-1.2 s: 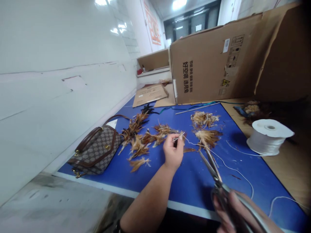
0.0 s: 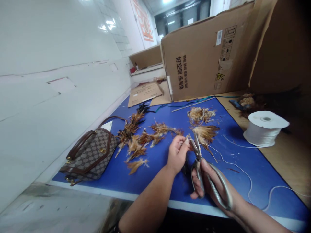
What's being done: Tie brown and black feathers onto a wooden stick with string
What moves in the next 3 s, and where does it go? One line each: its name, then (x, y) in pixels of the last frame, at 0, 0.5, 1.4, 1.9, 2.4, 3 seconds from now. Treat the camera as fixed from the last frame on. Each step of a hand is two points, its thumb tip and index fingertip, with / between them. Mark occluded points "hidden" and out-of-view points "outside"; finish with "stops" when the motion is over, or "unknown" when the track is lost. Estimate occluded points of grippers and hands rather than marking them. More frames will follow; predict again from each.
left hand: (189, 141)/(188, 142) (192, 142)/(192, 144) (193, 144)/(194, 146) (193, 144)/(196, 145) (193, 145)/(194, 147) (193, 146)/(193, 149)
right hand: (201, 161)/(193, 176) (202, 160)/(192, 175) (210, 160)/(197, 177) (205, 165)/(197, 180) (209, 162)/(195, 181) (210, 164)/(195, 180)

